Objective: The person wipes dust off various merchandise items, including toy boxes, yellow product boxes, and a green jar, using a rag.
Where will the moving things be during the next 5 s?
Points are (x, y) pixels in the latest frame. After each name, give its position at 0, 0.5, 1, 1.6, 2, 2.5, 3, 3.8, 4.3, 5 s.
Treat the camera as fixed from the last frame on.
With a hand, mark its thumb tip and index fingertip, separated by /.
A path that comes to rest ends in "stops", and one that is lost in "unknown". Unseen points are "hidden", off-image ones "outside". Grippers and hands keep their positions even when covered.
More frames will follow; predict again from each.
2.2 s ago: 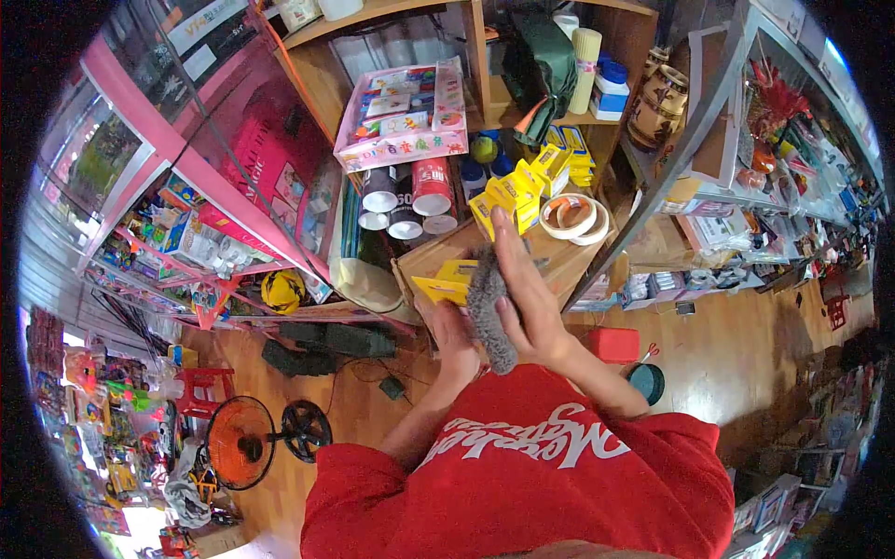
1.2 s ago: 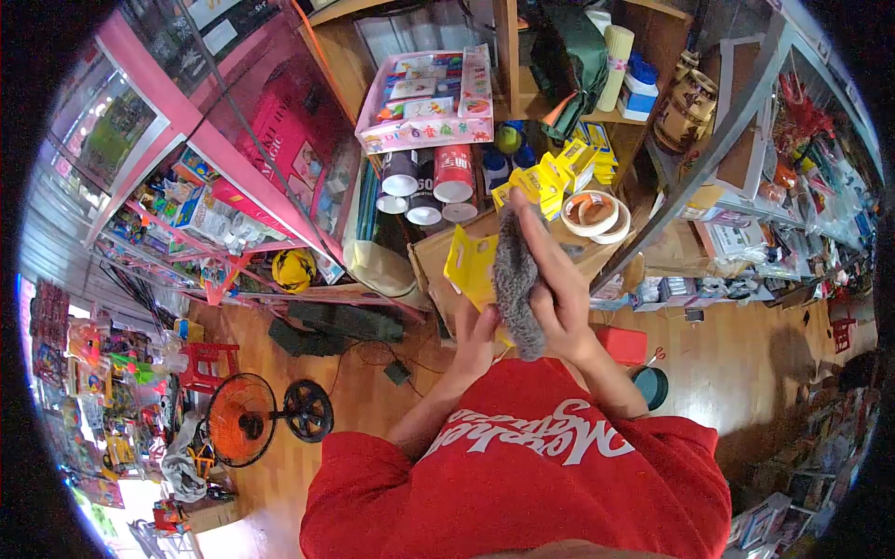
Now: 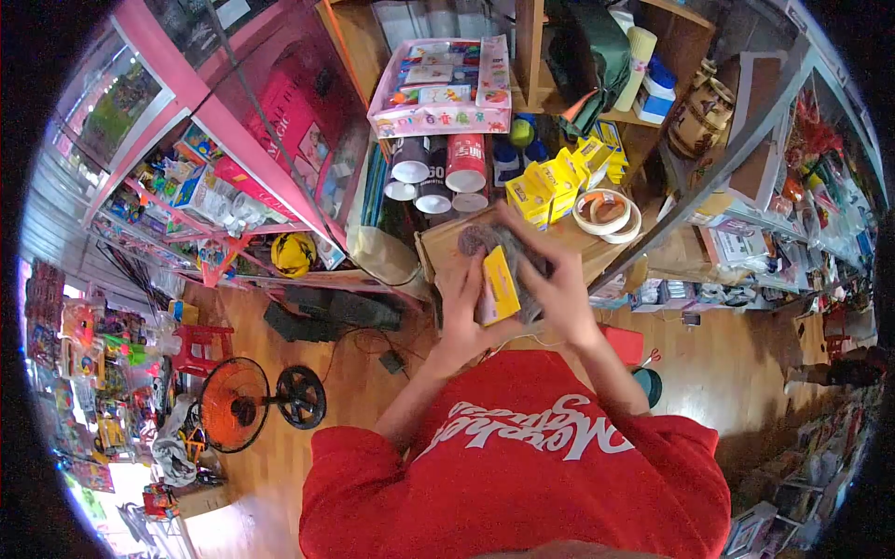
gray rag: (506, 259) (501, 262) (493, 283) (506, 287) (529, 277) (508, 291) (491, 302) (498, 312) (557, 326) (587, 336)
yellow product box: (496, 286) (470, 292) (487, 336) (494, 348) (452, 254) (440, 268) (427, 278) (430, 264) (483, 227) (507, 209)
left hand: (514, 313)/(479, 249) (469, 288)/(465, 262) (471, 306)/(491, 300) (471, 311)/(499, 310) (422, 275)/(432, 247) (433, 299)/(414, 272) (434, 312)/(419, 286) (442, 276)/(433, 263) (497, 243)/(469, 204) (530, 231)/(509, 193)
right hand: (512, 259)/(503, 218) (532, 281)/(520, 257) (480, 281)/(474, 261) (492, 267)/(485, 264) (552, 261)/(524, 241) (506, 284)/(475, 264) (488, 293)/(465, 270) (511, 322)/(500, 308) (570, 343)/(563, 321) (608, 348)/(597, 327)

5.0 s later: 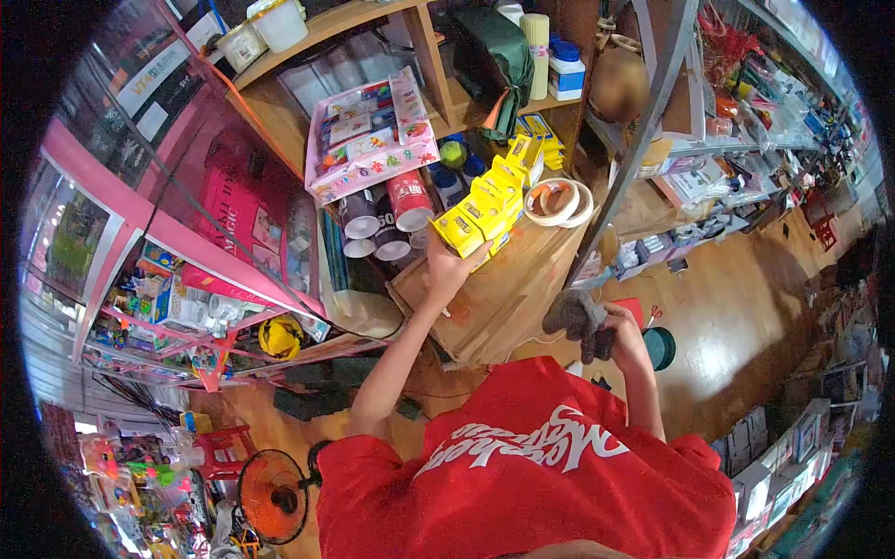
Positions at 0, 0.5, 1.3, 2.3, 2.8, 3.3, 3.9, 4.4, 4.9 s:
gray rag: (579, 321) (522, 276) (496, 255) stops
yellow product box: (461, 232) (416, 260) (405, 321) (345, 399) (356, 384) (367, 381) (384, 274) outside hidden
yellow product box: (485, 212) (443, 228) (436, 174) outside outside outside outside outside hidden
left hand: (489, 245)/(458, 217) (453, 266)/(414, 245) (440, 324)/(409, 304) (366, 390)/(336, 385) (381, 377)/(350, 369) (394, 375)/(362, 367) (420, 326)/(377, 260) (379, 333)/(378, 311) unknown
right hand: (602, 326)/(585, 311) (521, 268)/(521, 262) (442, 189)/(439, 108) outside outside outside (422, 251)/(347, 235) outside unknown

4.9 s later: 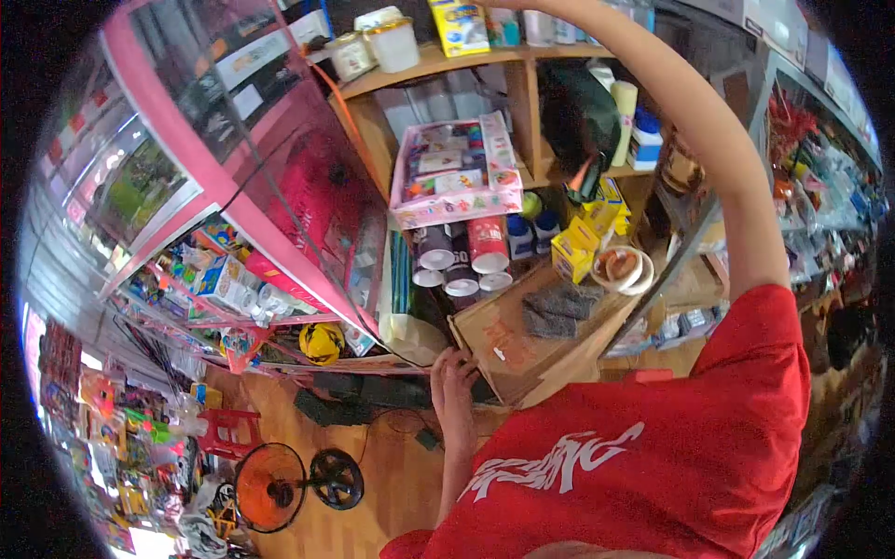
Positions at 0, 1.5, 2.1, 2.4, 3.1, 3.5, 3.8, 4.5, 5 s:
yellow product box: (575, 250) (504, 71) (409, 35) (403, 26) (409, 25) (419, 29) stops
white jar with gold lid: (393, 46) (361, 51) (354, 55) (355, 54) (358, 56) (356, 55) (356, 55) (358, 53) (362, 59)

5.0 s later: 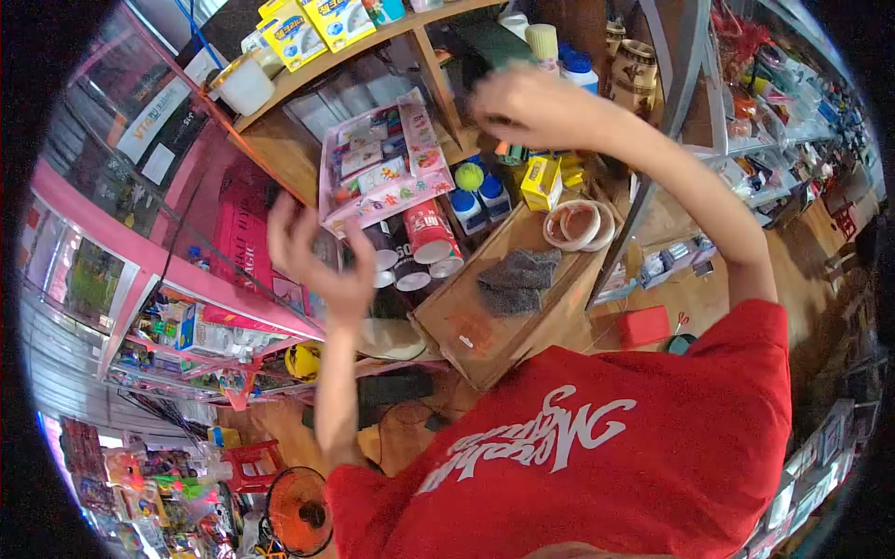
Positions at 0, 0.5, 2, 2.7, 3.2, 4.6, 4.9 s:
left hand: (353, 215)/(308, 203) (404, 358)/(389, 350) unknown
right hand: (500, 129)/(476, 112) (551, 150)/(548, 144) unknown

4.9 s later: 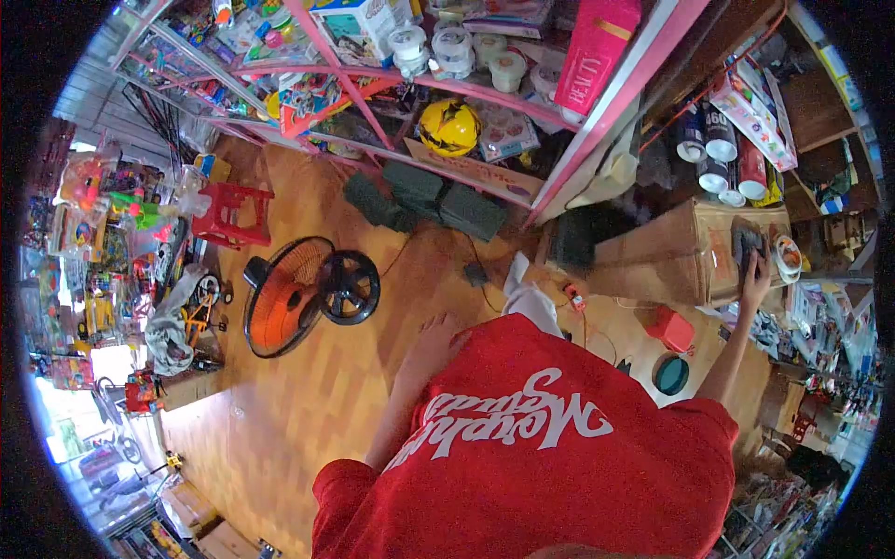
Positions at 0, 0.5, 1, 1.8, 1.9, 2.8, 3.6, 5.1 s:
gray rag: (748, 247) (756, 267) (743, 264) (433, 121) (429, 126) (456, 157) (427, 193) (425, 172)
green jar: (508, 70) (508, 70) (507, 68) hidden hidden (420, 87) (400, 77) (394, 83)
left hand: (467, 334)/(454, 313) (520, 98)/(486, 67) (507, 87)/(500, 53) (418, 115)/(408, 62) (426, 123)/(418, 75) (383, 65)/(422, 69) (354, 55)/(410, 57) (387, 90)/(370, 77)
right hand: (752, 254)/(754, 249) (761, 261)/(768, 258) (747, 248)/(761, 247) (382, 95)/(385, 54) (392, 71)/(401, 46) (441, 138)/(435, 76) (413, 178)/(393, 130) (422, 139)/(421, 105)

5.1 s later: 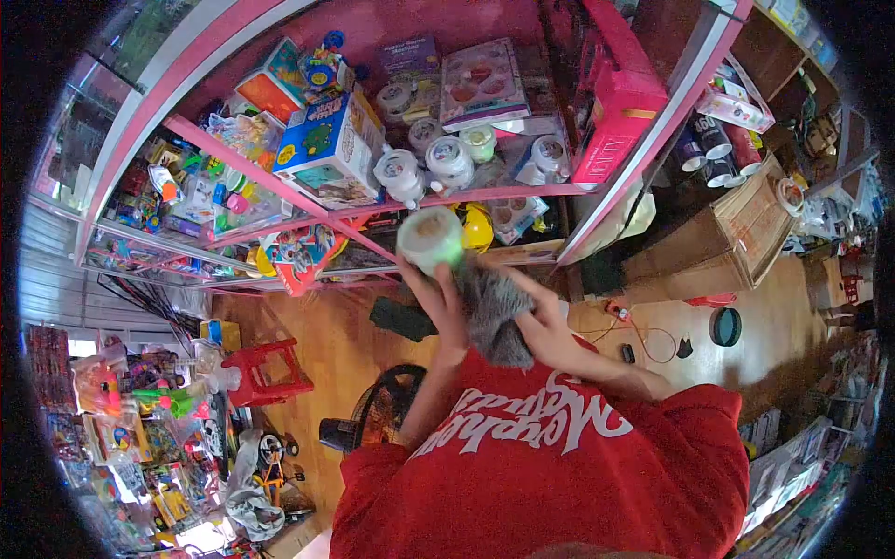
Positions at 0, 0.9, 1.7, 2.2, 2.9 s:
gray rag: (494, 310) (600, 296) (615, 292) (521, 326) (449, 329)
green jar: (431, 240) (508, 164) stops
left hand: (443, 263)/(404, 245) (530, 175)/(487, 148) (525, 302)/(522, 280) (480, 349)/(468, 329) (540, 412)/(514, 366)
right hand: (511, 306)/(489, 268) (606, 286)/(595, 259) (624, 274)/(606, 262) (517, 307)/(495, 305) (424, 318)/(412, 334)

